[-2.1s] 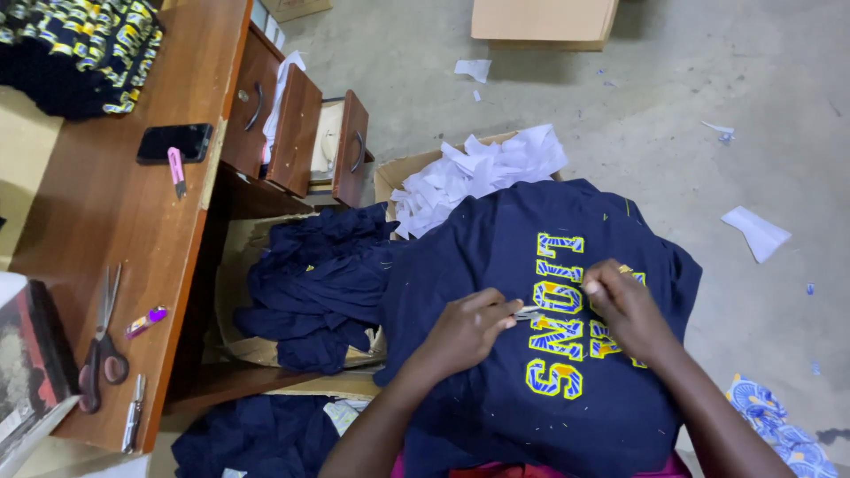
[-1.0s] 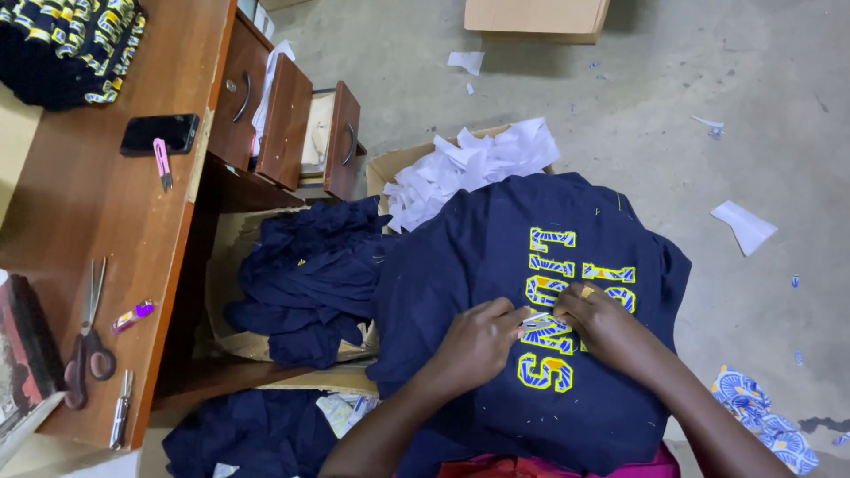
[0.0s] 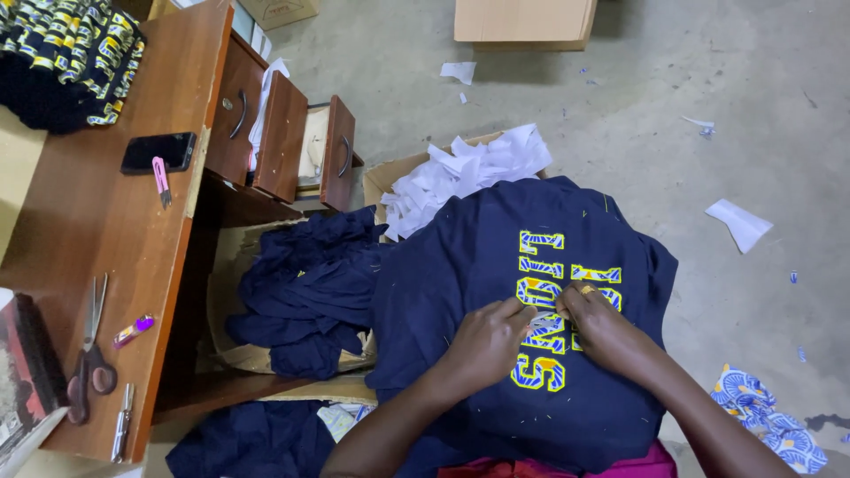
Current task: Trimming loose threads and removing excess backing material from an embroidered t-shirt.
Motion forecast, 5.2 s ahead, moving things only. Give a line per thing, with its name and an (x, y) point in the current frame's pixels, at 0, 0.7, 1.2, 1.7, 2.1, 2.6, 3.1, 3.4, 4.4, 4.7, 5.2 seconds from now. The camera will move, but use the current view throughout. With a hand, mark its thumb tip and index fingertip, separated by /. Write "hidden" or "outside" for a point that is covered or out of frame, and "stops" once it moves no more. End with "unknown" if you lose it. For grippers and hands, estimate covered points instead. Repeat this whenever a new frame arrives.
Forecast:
red thread snips: (539, 319) (543, 321) (546, 320) (514, 339) (528, 355) (524, 347) (517, 350) (530, 355) (520, 391) (521, 387) (490, 409)
left hand: (530, 328)/(535, 311) (533, 322)/(543, 319) (537, 326)/(548, 319) (512, 347)/(518, 328) (527, 363)/(535, 346) (522, 352)/(534, 338) (513, 359)/(520, 339) (532, 368)/(536, 351) (527, 392)/(532, 369) (525, 387)/(532, 372) (533, 416)/(537, 377)
right hand: (571, 324)/(561, 315) (576, 318)/(567, 320) (577, 302)/(571, 311) (560, 348)/(556, 343) (583, 350)/(568, 351) (579, 342)/(572, 345) (576, 356)/(558, 348) (579, 354)/(561, 350) (575, 379)/(576, 359) (573, 379)/(576, 359) (652, 350)/(649, 349)

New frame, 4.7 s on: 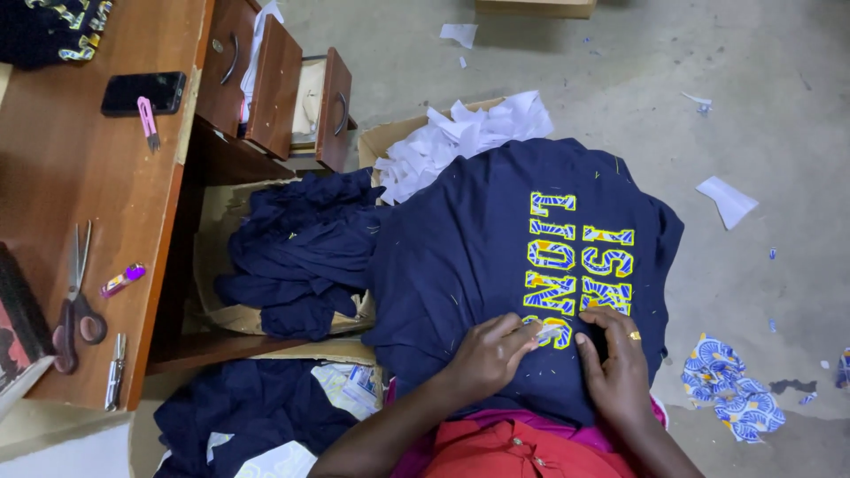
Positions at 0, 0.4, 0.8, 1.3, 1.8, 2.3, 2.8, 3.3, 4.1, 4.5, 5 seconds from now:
navy embroidered t-shirt: (526, 274) (522, 278) (520, 273) (524, 263) (521, 276) (513, 277) (499, 255) (499, 272) (501, 310) (518, 311) (508, 298)
red thread snips: (542, 335) (511, 356) (560, 400) (601, 304) (586, 389) (459, 355) (315, 317) (111, 318) (68, 370) stops
purple lighter: (124, 280) (124, 280) (124, 280) (124, 280) (124, 280) (124, 280) (124, 280) (124, 280) (390, 317) (475, 268) (534, 330)
left hand: (534, 342)/(543, 328) (542, 369)/(547, 332) (558, 379)/(572, 411) (582, 335)/(615, 353) (562, 376)/(600, 367) (556, 390)/(586, 390) (377, 283)/(374, 276) (143, 314)/(124, 305) (368, 340)/(400, 344) (492, 284)/(502, 265) (531, 302)/(543, 332)
right hand: (581, 335)/(584, 317) (656, 310)/(652, 310) (646, 299)/(652, 297) (639, 326)/(654, 325) (638, 267)/(654, 274) (612, 264)/(574, 270) (601, 265)/(570, 249) unknown

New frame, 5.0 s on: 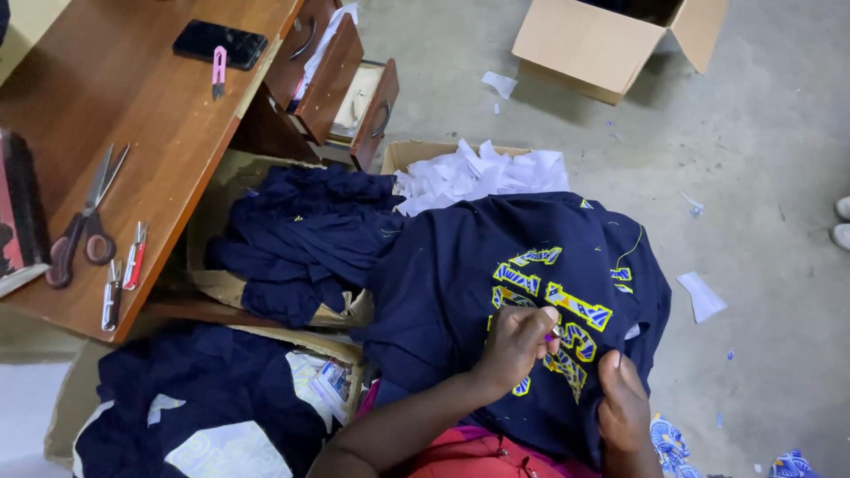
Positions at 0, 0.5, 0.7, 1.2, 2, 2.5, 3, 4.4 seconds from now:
purple lighter: (549, 337) (555, 339) (562, 340) (569, 353) hidden hidden hidden hidden
left hand: (551, 312)/(555, 341) (555, 311)/(553, 348) (559, 316)/(561, 348) (574, 326)/(562, 362) (563, 314)/(553, 346) (568, 324)/(543, 355) (569, 297)/(571, 328) (567, 294)/(554, 323)
right hand: (612, 351)/(583, 348) (610, 349)/(579, 338) (615, 351)/(592, 341) (624, 349)/(596, 333) (639, 345)/(612, 321) (641, 344)/(613, 318) (581, 359)/(586, 312) (578, 362)/(582, 314)

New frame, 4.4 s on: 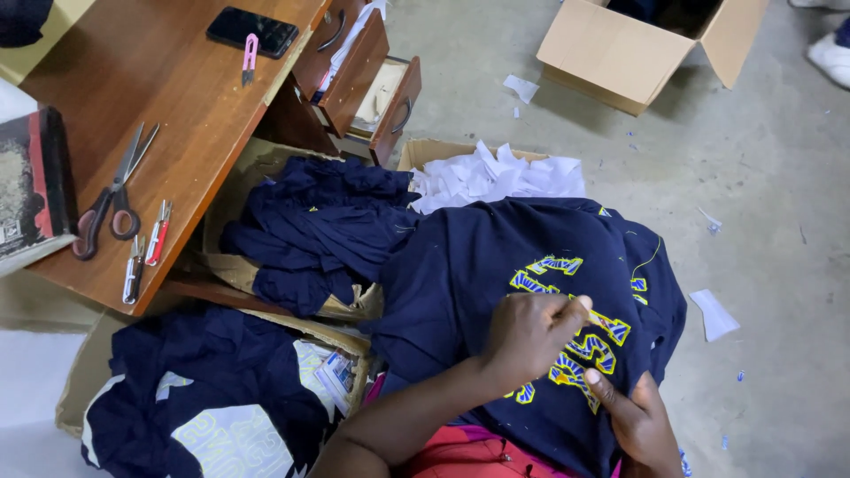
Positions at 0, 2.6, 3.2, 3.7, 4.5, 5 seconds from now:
navy embroidered t-shirt: (526, 316) (522, 315) (530, 313) (548, 317) stops
purple lighter: hidden (625, 347) (630, 331) (609, 328) (616, 348) (631, 343)
left hand: (584, 300)/(567, 328) (625, 362)/(637, 359) (624, 348)/(638, 339) (616, 332)/(620, 344) (621, 316)/(615, 354) (646, 344)/(649, 328)
right hand: (590, 370)/(596, 322) (644, 364)/(636, 340) (678, 360)/(631, 347) (667, 345)/(662, 312) (664, 354)/(658, 325) (659, 358)/(656, 325)

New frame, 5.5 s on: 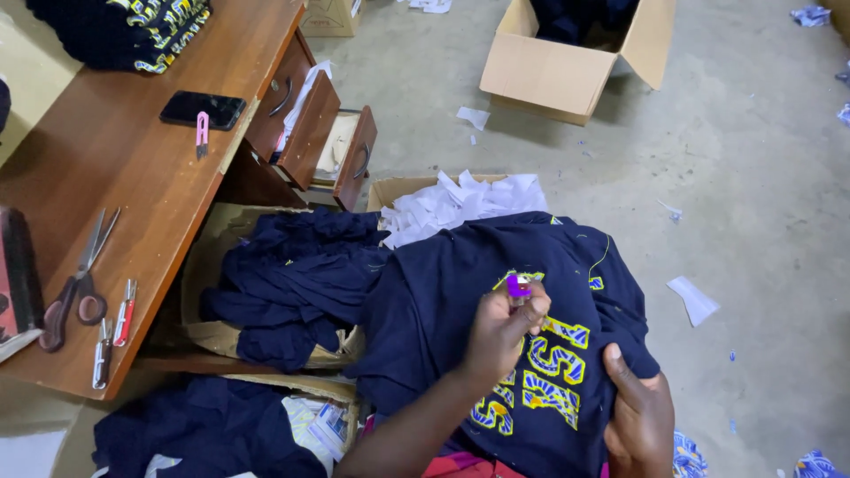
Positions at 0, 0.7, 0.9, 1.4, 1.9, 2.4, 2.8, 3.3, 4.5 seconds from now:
purple lighter: (518, 288) (540, 316) (564, 341) (523, 301) (512, 288) (572, 354) (539, 343) (538, 360) (567, 430)
left hand: (551, 307)/(547, 314) (562, 319)/(563, 317) (561, 334)/(572, 325) (550, 312)/(541, 325) (535, 303)/(536, 313) (557, 337)/(565, 333) (539, 342)/(551, 343) (535, 340)/(539, 371) (561, 431)/(578, 447)
right hand: (606, 346)/(599, 319) (606, 346)/(592, 317) (604, 345)/(583, 318) (608, 347)/(587, 320) (610, 346)/(592, 318) (619, 346)/(598, 328) (625, 346)/(602, 329) (606, 354)/(590, 331) (626, 340)/(615, 318)

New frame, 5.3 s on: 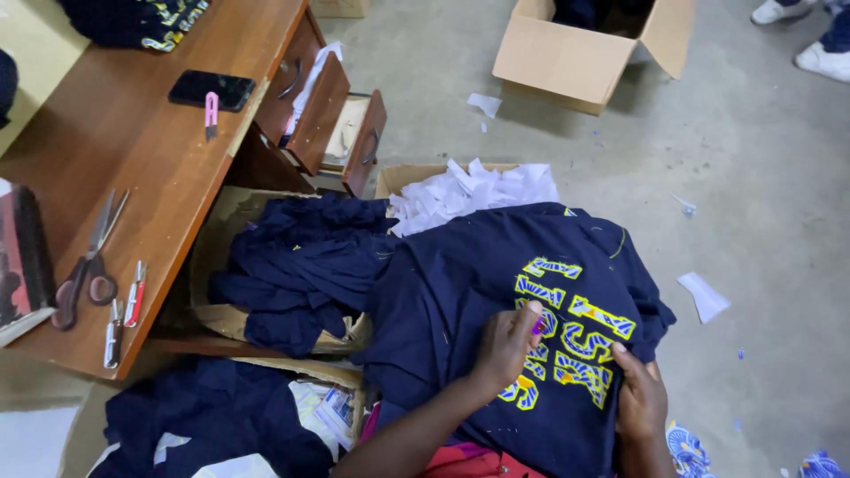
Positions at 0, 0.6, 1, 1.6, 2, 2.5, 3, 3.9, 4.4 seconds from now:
purple lighter: (538, 327) (546, 330) (539, 336) (535, 356) (553, 384) (571, 457) (552, 358) (559, 356) (569, 363)
left hand: (533, 305)/(535, 344) (538, 310)/(539, 346) (530, 311)/(534, 345) (556, 401)/(554, 345) (569, 426)/(556, 375) (583, 468)/(593, 430) (548, 384)/(560, 407) (554, 330)/(555, 371) (564, 341)/(562, 377)
right hand: (619, 360)/(619, 339) (618, 350)/(627, 330) (625, 349)/(630, 333) (628, 343)/(616, 325) (632, 344)/(611, 329) (637, 342)/(615, 327) (626, 349)/(626, 328) (618, 350)/(611, 319) (629, 348)/(614, 326)

